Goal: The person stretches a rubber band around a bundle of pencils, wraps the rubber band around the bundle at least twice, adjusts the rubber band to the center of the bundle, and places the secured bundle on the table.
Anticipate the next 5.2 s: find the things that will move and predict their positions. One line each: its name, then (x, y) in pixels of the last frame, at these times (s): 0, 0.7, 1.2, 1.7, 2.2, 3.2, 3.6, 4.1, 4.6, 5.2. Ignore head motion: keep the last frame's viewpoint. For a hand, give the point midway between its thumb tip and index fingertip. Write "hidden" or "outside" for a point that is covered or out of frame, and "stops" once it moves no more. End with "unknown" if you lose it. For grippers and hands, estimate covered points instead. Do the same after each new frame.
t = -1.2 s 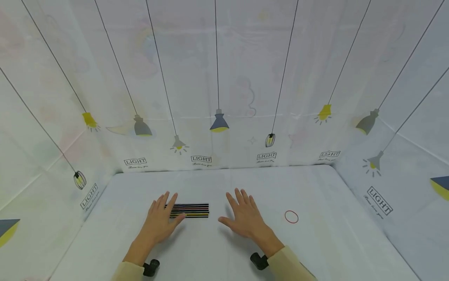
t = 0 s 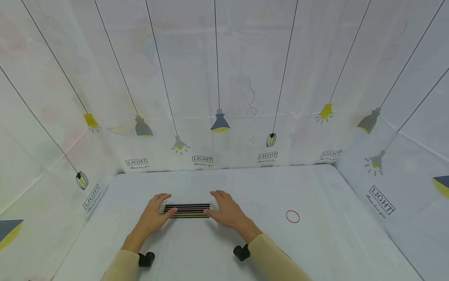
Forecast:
left hand: (181, 201) (182, 206) (180, 211) (181, 213) (180, 215) (180, 216) (181, 218) (182, 217) (185, 215) (188, 213)
right hand: (214, 200) (207, 207) (209, 211) (209, 215) (209, 216) (210, 216) (211, 217) (213, 217) (215, 214) (213, 211)

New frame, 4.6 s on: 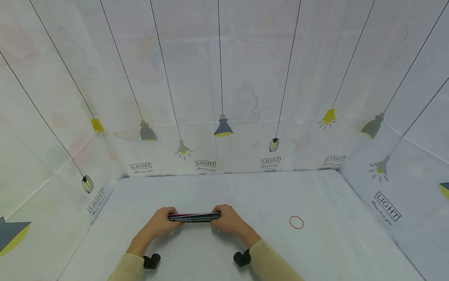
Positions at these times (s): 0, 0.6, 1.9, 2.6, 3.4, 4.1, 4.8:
bundle of dark pencils: (194, 218) (196, 214) (204, 211) (209, 208) (214, 207) (218, 207) (220, 205)
left hand: (188, 219) (191, 217) (201, 211) (206, 207) (211, 205) (214, 205) (217, 204)
right hand: (218, 219) (216, 215) (219, 209) (223, 207) (228, 205) (232, 204) (235, 203)

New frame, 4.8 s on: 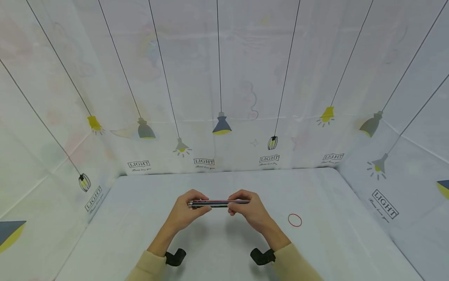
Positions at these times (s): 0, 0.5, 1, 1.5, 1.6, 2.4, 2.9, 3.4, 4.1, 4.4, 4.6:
bundle of dark pencils: (219, 204) (221, 203) (222, 205) (222, 205) (222, 205) (222, 207) (224, 209) stops
left hand: (216, 202) (219, 204) (223, 208) (223, 206) (222, 206) (223, 208) stops
right hand: (233, 201) (235, 200) (236, 202) (235, 201) (235, 202) (236, 204) (239, 207) (239, 204) (239, 205) (243, 205) (249, 203)

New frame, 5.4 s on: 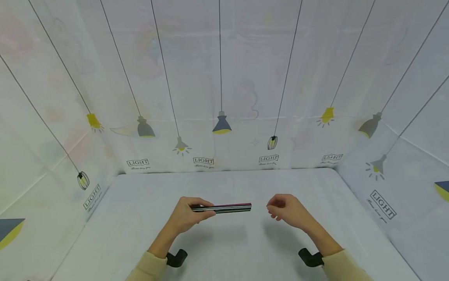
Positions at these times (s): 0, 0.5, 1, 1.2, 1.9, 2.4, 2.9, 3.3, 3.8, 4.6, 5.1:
bundle of dark pencils: (222, 208) (223, 210) (223, 210) (223, 210) (224, 212) (224, 211) (225, 211) (225, 211) (226, 211) (226, 212) (229, 215)
red rubber band: (294, 220) (294, 220) (294, 220) (294, 220) (293, 220) (294, 221) (293, 221) (288, 220) (278, 217) (264, 218) (259, 214)
right hand: (272, 206) (288, 211) (298, 212) (300, 214) (302, 215) (303, 217) (299, 215) (292, 214) (282, 211) (268, 211) (262, 207)

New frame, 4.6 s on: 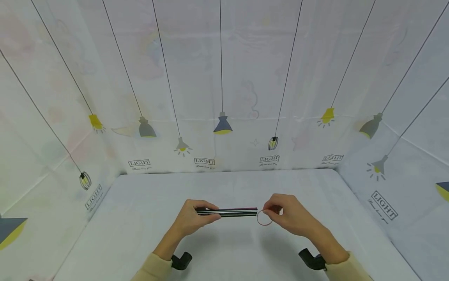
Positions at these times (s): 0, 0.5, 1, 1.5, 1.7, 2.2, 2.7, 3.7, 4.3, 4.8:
bundle of dark pencils: (227, 212) (230, 215) (231, 214) (234, 208) (233, 205) (228, 204) (227, 204) (232, 210) (236, 214) (235, 210)
red rubber band: (265, 218) (260, 214) (257, 213) (250, 215) (249, 213) (249, 208) (243, 211) (250, 211) (256, 210) (252, 210)
right hand: (269, 212) (263, 207) (257, 211) (244, 219) (243, 222) (255, 213) (248, 223) (253, 204) (262, 201) (255, 209)

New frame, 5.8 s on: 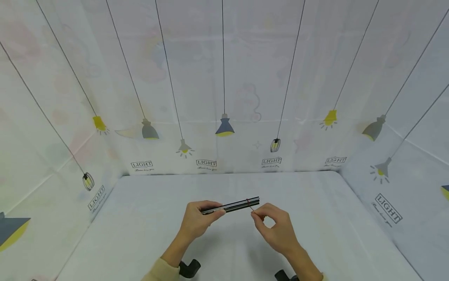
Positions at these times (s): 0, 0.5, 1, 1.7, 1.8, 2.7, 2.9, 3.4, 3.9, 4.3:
bundle of dark pencils: (230, 207) (234, 212) (237, 215) (236, 215) (235, 215) (234, 215) (234, 215) (235, 217) (233, 217) (237, 218)
red rubber band: (250, 207) (256, 206) (258, 212) (256, 213) (255, 214) (253, 214) (253, 215) (250, 216) (248, 216) (244, 218)
left hand: (230, 207) (233, 212) (234, 215) (232, 214) (232, 214) (230, 214) (230, 214) (229, 215) (227, 215) (234, 216)
right hand: (256, 214) (262, 200) (265, 206) (260, 207) (261, 207) (263, 212) (261, 214) (256, 215) (253, 216) (249, 218)

